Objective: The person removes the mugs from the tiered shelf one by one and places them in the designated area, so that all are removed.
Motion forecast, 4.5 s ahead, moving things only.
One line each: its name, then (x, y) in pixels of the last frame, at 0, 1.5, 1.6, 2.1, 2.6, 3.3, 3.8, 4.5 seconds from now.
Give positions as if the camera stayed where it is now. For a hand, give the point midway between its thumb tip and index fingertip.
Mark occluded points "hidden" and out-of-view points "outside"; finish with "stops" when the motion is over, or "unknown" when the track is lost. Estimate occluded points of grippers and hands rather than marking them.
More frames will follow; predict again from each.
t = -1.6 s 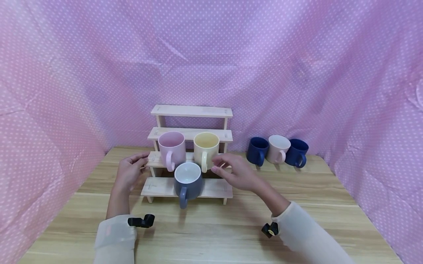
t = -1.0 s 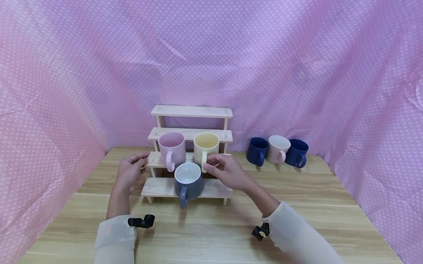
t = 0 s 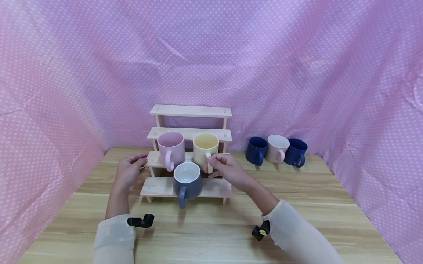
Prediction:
yellow mug: (206, 149) (231, 150) (234, 148) (254, 144) (273, 145) (293, 154) (303, 165) (307, 172)
right hand: (205, 165) (246, 154) (251, 154) (271, 151) (291, 154) (311, 164) (317, 178) (321, 186)

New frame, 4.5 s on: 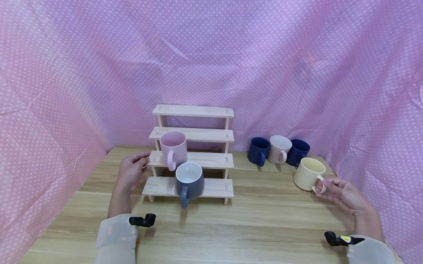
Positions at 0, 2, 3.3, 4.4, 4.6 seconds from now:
right hand: (324, 188) (329, 185) (269, 156) (204, 161) (197, 163)

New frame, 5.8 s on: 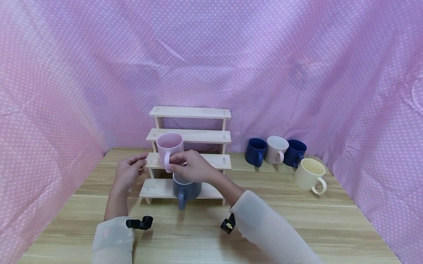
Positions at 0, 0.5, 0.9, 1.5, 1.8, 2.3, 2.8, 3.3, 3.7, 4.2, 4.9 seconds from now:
pink mug: (171, 148) (171, 148) (171, 148) (170, 148) (167, 149) (165, 146) (176, 141) (200, 134) (217, 132) (242, 133) (273, 150)
right hand: (165, 168) (163, 166) (162, 165) (162, 158) (164, 155) (171, 151) (186, 145) (210, 140) (227, 139) (253, 140) (286, 159)

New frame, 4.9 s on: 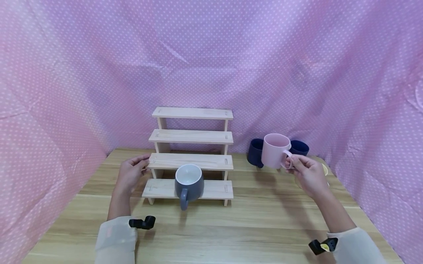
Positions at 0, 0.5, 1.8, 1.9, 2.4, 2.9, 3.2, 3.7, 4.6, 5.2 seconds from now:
pink mug: (276, 150) (286, 162) (291, 177) stops
right hand: (288, 160) (299, 170) (304, 189) (303, 191) (300, 191) (302, 190) (303, 191) (308, 183) (263, 169) (227, 184)

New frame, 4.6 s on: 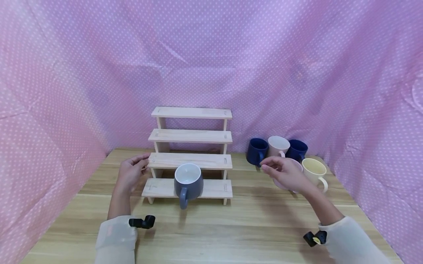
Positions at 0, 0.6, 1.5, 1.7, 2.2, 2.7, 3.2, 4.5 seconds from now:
gray mug with white interior: (188, 182) (188, 182) (188, 182) (188, 182) (189, 181) (188, 183) (190, 184) (214, 170)
right hand: (262, 168) (226, 183) (187, 206) (185, 208) (184, 204) (192, 198) (196, 197) (230, 180)

